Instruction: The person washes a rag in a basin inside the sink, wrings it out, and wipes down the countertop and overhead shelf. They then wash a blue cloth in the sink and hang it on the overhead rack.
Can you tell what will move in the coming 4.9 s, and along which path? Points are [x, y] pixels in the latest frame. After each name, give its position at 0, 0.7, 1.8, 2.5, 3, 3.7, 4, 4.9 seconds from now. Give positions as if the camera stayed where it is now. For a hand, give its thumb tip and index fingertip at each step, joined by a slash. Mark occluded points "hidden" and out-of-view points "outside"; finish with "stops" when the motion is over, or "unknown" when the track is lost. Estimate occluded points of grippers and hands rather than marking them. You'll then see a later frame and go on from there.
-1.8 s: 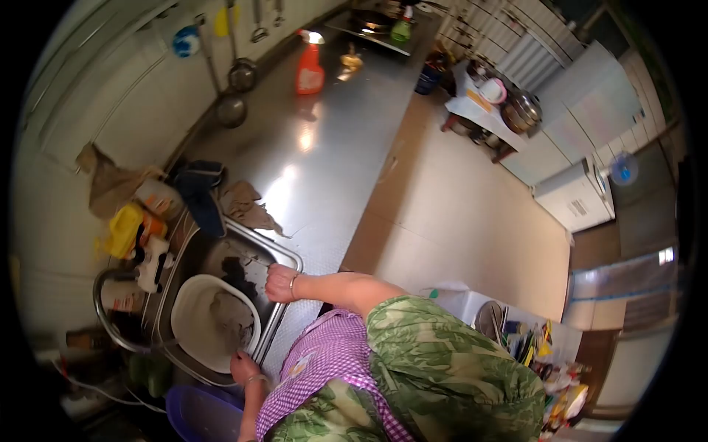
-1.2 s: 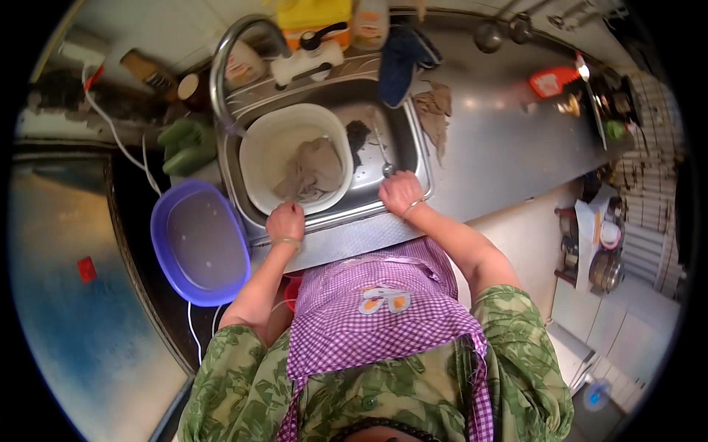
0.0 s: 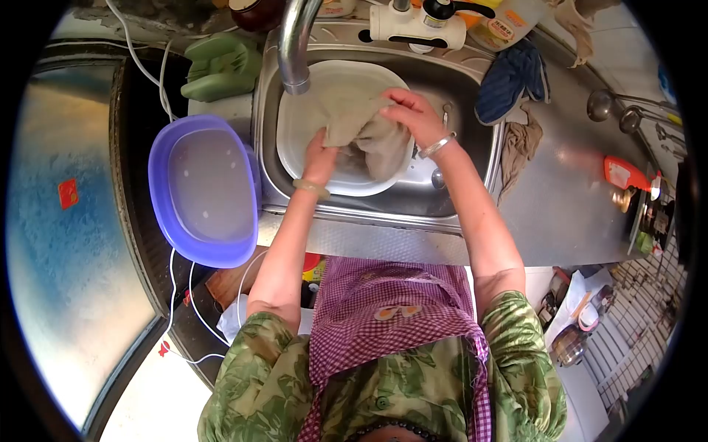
grey rag: [365, 127] [323, 151] [332, 123] [314, 161] [345, 133] [322, 152] [341, 127] [344, 140]
left hand: [342, 141]/[337, 126] [290, 129]/[311, 114] [331, 137]/[299, 109] [288, 181]/[289, 139] [348, 146]/[332, 104] [321, 152]/[318, 122] [301, 135]/[296, 131] [328, 128]/[331, 124]
right hand: [380, 112]/[374, 102] [350, 130]/[342, 131] [361, 96]/[361, 100] [359, 124]/[356, 112] [352, 149]/[351, 136] [340, 166]/[330, 127] [359, 125]/[371, 105] [344, 108]/[356, 107]

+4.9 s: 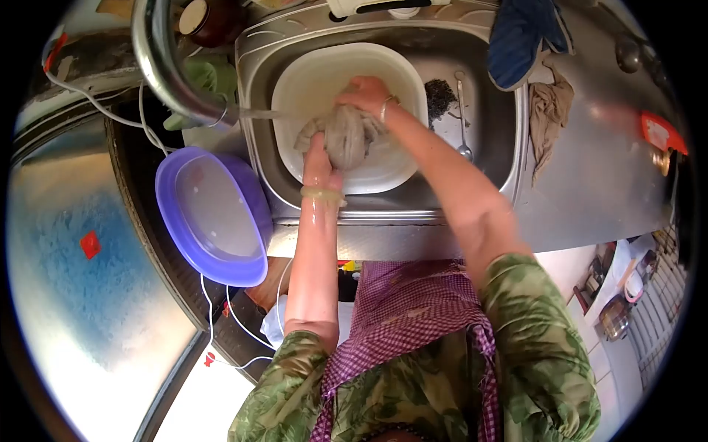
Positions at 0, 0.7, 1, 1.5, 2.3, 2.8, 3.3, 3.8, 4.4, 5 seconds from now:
grey rag: [344, 135] [344, 142] [349, 116] [346, 121] [329, 134] [326, 125] [315, 151] [339, 107] [318, 148] [338, 110]
left hand: [322, 128]/[327, 120] [306, 127]/[329, 115] [333, 151]/[298, 121] [349, 153]/[315, 114] [321, 151]/[307, 135] [298, 150]/[286, 134] [286, 132]/[318, 117] [289, 132]/[297, 131] [293, 133]/[314, 119] [295, 129]/[309, 125]
right hand: [337, 100]/[352, 94] [302, 157]/[310, 144] [384, 70]/[386, 72] [362, 112]/[369, 104] [359, 137]/[346, 103] [370, 115]/[372, 92] [318, 214]/[306, 197] [355, 101]/[377, 70] [305, 203]/[310, 178] [359, 116]/[370, 84]

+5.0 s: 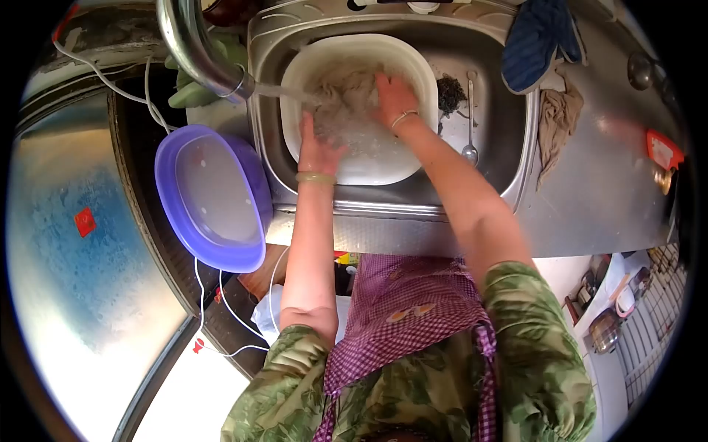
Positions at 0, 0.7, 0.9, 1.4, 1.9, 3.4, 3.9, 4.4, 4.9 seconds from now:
grey rag: [347, 99] [350, 128] [351, 105] [313, 141] [360, 96] [331, 123] [344, 118] [334, 157] [360, 150]
left hand: [303, 115]/[317, 112] [327, 122]/[341, 110] [305, 115]/[311, 117] [294, 105]/[330, 99] [317, 109]/[301, 113] [319, 122]/[335, 108] [323, 116]/[337, 112] [312, 122]/[346, 112] [314, 168]/[336, 137]
right hand: [368, 107]/[382, 76] [337, 102]/[350, 94] [374, 91]/[388, 78] [311, 209]/[306, 187] [370, 85]/[391, 69] [315, 145]/[320, 135] [358, 119]/[372, 90] [338, 184]/[331, 163] [401, 101]/[406, 94]

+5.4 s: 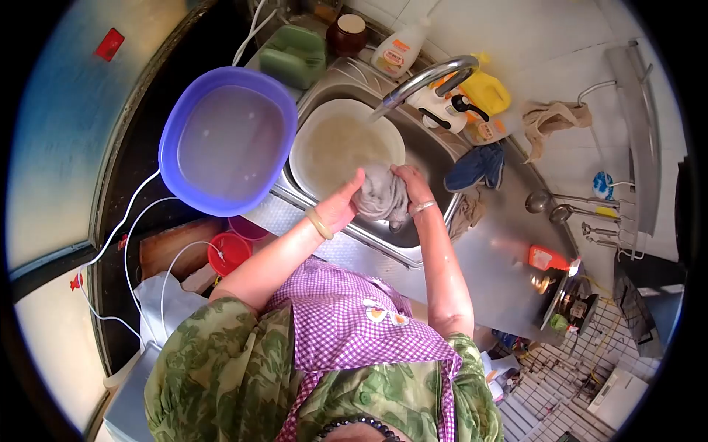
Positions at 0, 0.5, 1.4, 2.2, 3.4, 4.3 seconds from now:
grey rag: [382, 194] [376, 201] [383, 213] [389, 191] [393, 196] [416, 235]
left hand: [358, 171]/[379, 170] [363, 169]/[383, 172] [386, 223]/[398, 220] [392, 192]/[403, 189] [400, 194]/[414, 201] [433, 246]/[439, 229]
right hand: [395, 167]/[388, 168] [378, 204]/[386, 197] [389, 186]/[390, 181] [403, 171]/[396, 154] [408, 165]/[393, 143] [409, 190]/[408, 182]

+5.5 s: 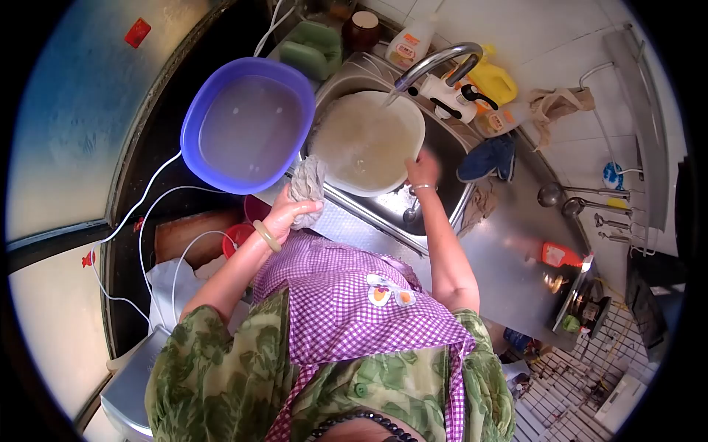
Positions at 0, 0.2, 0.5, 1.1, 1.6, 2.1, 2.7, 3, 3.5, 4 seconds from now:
grey rag: [308, 188] [312, 189] [315, 190] [313, 189] [313, 203] [340, 191] [435, 224] [462, 228] [416, 216] [403, 215]
white plastic basin: [367, 143] [377, 144] [417, 148] [373, 147] [367, 144] stops
blue cloth: [488, 159] [488, 159] [488, 159] [488, 159] [477, 157] [445, 141] [349, 136] stops
left hand: [320, 205]/[312, 183] [324, 206]/[316, 183] [323, 207]/[318, 180] [325, 207]/[321, 185] [326, 217]/[317, 197] [352, 203]/[348, 187] [410, 208]/[436, 225] [464, 243]/[464, 235] [428, 225]/[429, 217] [416, 220]/[415, 210]
right hand: [408, 159]/[412, 157] [410, 142]/[417, 138] [416, 135]/[416, 130] [414, 169]/[420, 170] [496, 162]/[504, 160] [484, 157]/[482, 141] [457, 201]/[450, 187] [473, 197]/[470, 190] [419, 180]/[422, 172] [413, 176]/[421, 169]

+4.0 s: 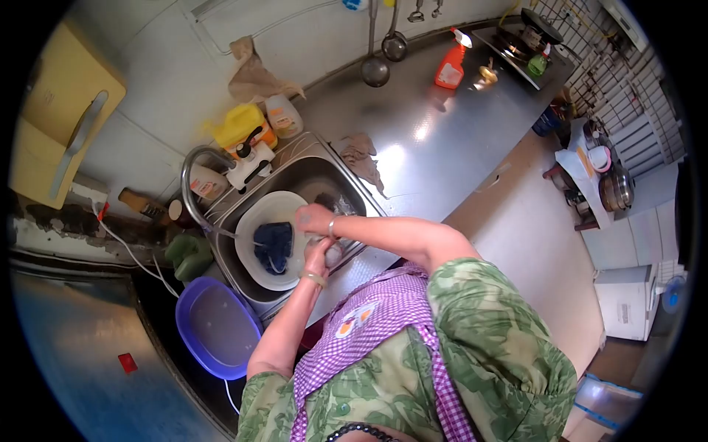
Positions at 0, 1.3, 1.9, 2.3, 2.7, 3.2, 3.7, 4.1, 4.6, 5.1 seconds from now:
grey rag: [326, 248] [455, 127] [459, 133] [461, 142] [466, 126] [477, 112] [440, 165] [372, 116] [410, 200] [415, 104]
tan rag: [361, 159] [361, 159] [361, 159] [361, 159] [360, 154] [359, 149] [358, 143] [352, 185] [315, 131] [334, 118]
left hand: [333, 239]/[330, 233] [458, 150]/[446, 136] [456, 130]/[444, 121] [453, 120]/[437, 128] [435, 118]/[426, 121] [437, 83]/[440, 85] [375, 156]/[354, 136] [350, 180]/[343, 183] [317, 124]/[307, 128] [381, 148]/[358, 133]
right hand: [293, 230]/[294, 217] [474, 121]/[464, 114] [470, 125]/[462, 117] [462, 135]/[454, 130] [489, 93]/[485, 93] [507, 103]/[499, 95] [429, 177]/[416, 158] [354, 107]/[348, 94] [404, 212]/[386, 200] [404, 91]/[404, 79]

